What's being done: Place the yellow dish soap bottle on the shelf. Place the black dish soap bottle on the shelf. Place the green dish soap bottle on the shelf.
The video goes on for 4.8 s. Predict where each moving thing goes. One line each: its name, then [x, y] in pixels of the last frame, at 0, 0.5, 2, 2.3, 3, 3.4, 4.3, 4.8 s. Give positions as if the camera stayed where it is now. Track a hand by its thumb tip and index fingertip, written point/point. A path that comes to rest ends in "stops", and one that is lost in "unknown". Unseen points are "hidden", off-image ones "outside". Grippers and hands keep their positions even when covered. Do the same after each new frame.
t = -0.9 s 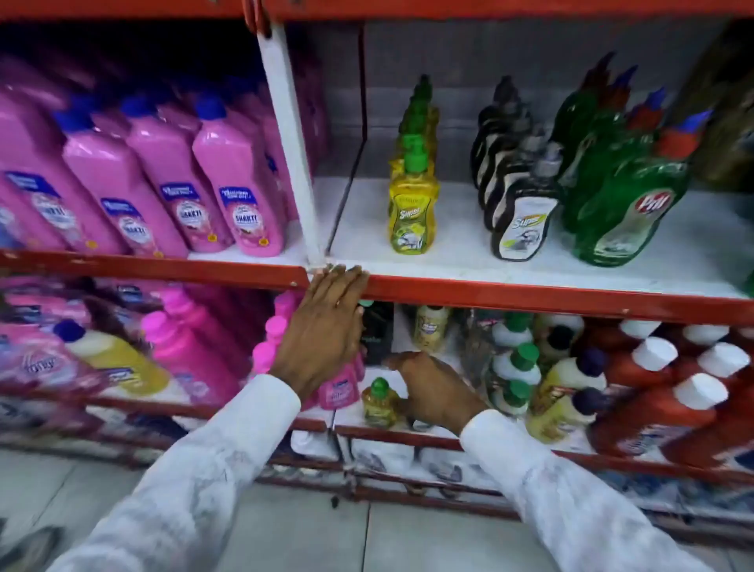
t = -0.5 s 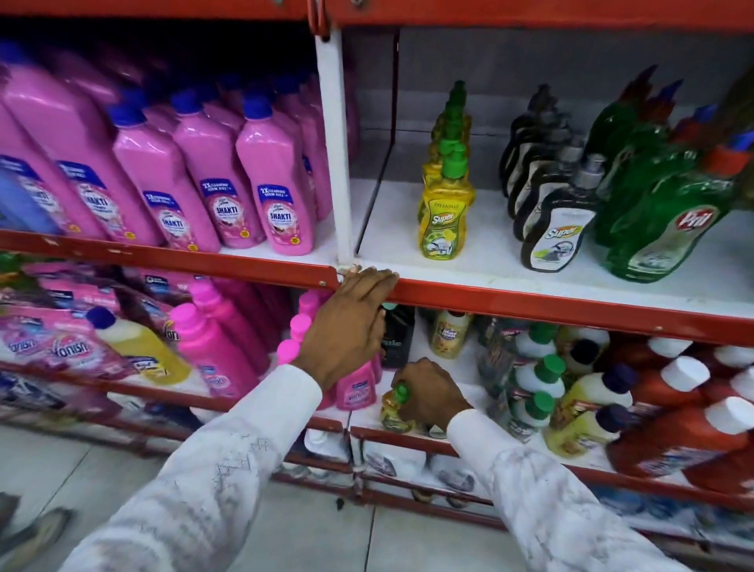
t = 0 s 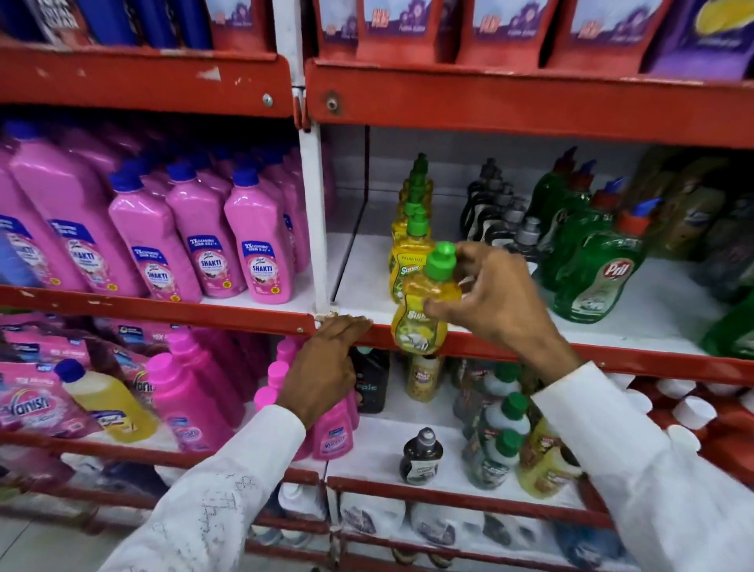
yellow dish soap bottle with green cap: [424, 304] [413, 285] stops
black dish soap bottle with grey cap: [421, 458] [421, 458] [432, 461] [502, 389] [515, 293] stops
green Pril dish soap bottle: [735, 330] [735, 330] [735, 330] [735, 330] [735, 330] [735, 330] outside [640, 297]
left hand: [336, 362]/[366, 320] [341, 369]/[367, 319] [405, 389]/[412, 328] [427, 381]/[428, 330] [452, 380]/[459, 329] [489, 382]/[487, 336] [522, 389]/[525, 343] [523, 390]/[527, 343]
right hand: [422, 309]/[432, 264] [408, 285]/[415, 248] [428, 465]/[427, 443] [494, 398]/[502, 350] [510, 288]/[517, 254] [518, 288]/[538, 242] [723, 307]/outside [611, 309]/[657, 305]

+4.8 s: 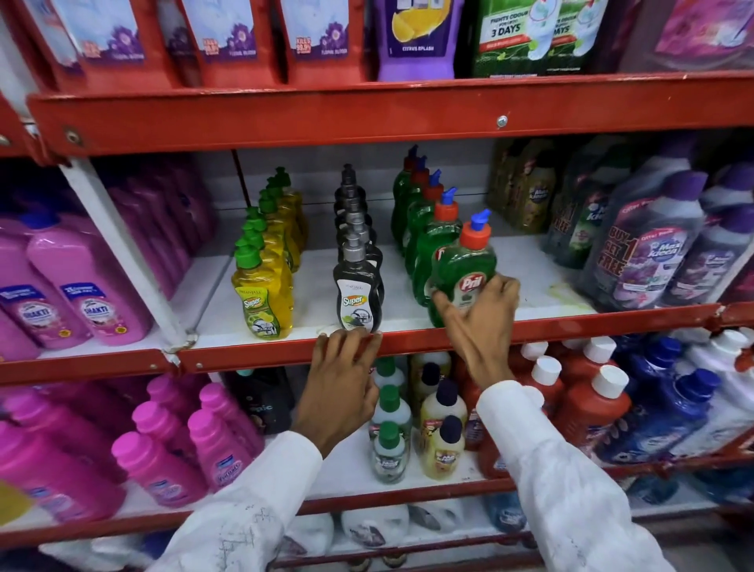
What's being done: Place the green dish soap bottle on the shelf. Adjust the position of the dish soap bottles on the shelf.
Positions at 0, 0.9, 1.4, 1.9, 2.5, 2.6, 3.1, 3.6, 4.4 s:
left hand: [374, 383]/[376, 336] [438, 322]/[421, 291] [435, 315]/[421, 290] [331, 322]/[318, 291] [359, 330]/[348, 308] [359, 329]/[348, 307] [354, 326]/[341, 304] [246, 337]/[219, 300] [257, 331]/[245, 312]
right hand: [438, 291]/[481, 281] [465, 313]/[466, 287] [464, 315]/[467, 287] [376, 320]/[382, 292] [386, 318]/[382, 291] [385, 318]/[381, 291] [382, 320]/[381, 289] [281, 320]/[286, 292] [280, 328]/[280, 306]

